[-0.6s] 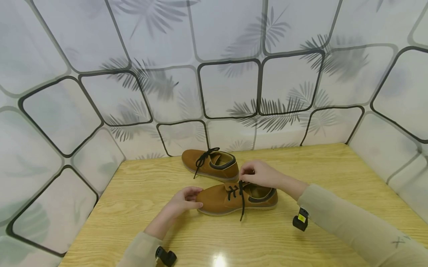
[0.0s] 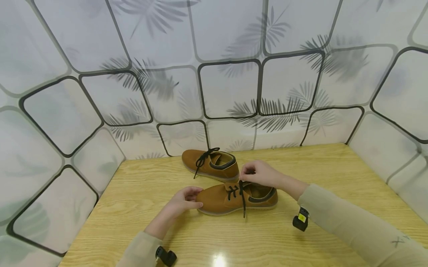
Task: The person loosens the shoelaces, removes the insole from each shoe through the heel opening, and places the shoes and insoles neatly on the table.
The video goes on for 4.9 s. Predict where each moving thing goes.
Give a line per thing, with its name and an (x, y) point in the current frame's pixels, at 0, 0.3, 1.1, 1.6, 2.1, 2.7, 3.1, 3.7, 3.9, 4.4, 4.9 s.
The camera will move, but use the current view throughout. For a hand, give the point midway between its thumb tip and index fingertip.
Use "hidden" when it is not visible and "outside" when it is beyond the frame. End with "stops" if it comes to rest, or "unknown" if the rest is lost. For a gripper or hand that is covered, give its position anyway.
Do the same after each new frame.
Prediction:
right hand: (241, 179) (242, 175) (240, 183) (241, 176) (246, 171) (252, 166) (258, 166) (258, 170) (256, 176) (251, 187) (252, 189)

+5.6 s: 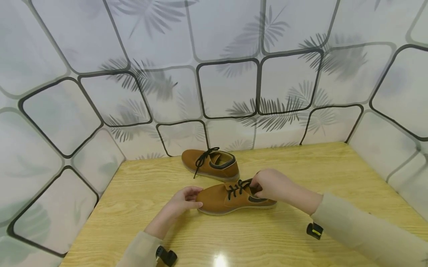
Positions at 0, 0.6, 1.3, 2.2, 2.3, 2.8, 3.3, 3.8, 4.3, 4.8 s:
right hand: (253, 192) (254, 194) (257, 193) (253, 190) (252, 189) (249, 186) (248, 184) (249, 180) stops

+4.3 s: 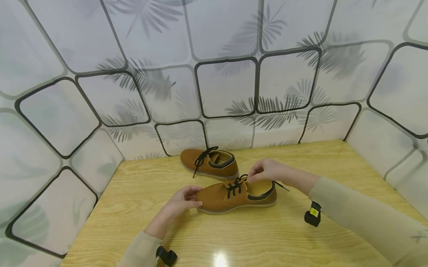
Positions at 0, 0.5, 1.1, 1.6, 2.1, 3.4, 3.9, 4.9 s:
tan insole: (259, 187) (259, 186) (260, 184) (261, 183) (263, 182) (269, 180) (272, 179) (276, 178)
right hand: (248, 181) (250, 180) (250, 178) (252, 173) (256, 172) (271, 169) (276, 168) (283, 168)

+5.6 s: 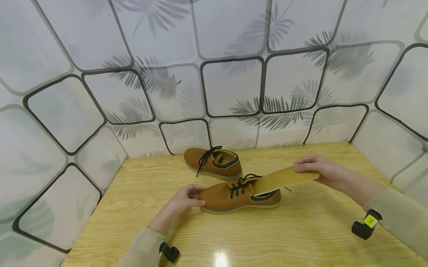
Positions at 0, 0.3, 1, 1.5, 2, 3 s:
tan insole: (284, 179) (286, 178) (290, 178) (293, 177) (297, 177) (311, 174)
right hand: (293, 167) (297, 167) (305, 166) (310, 167) (317, 166) (335, 163)

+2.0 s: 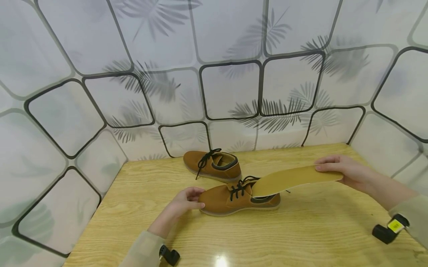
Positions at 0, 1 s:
tan insole: (296, 178) (310, 175)
right hand: (315, 167) (332, 164)

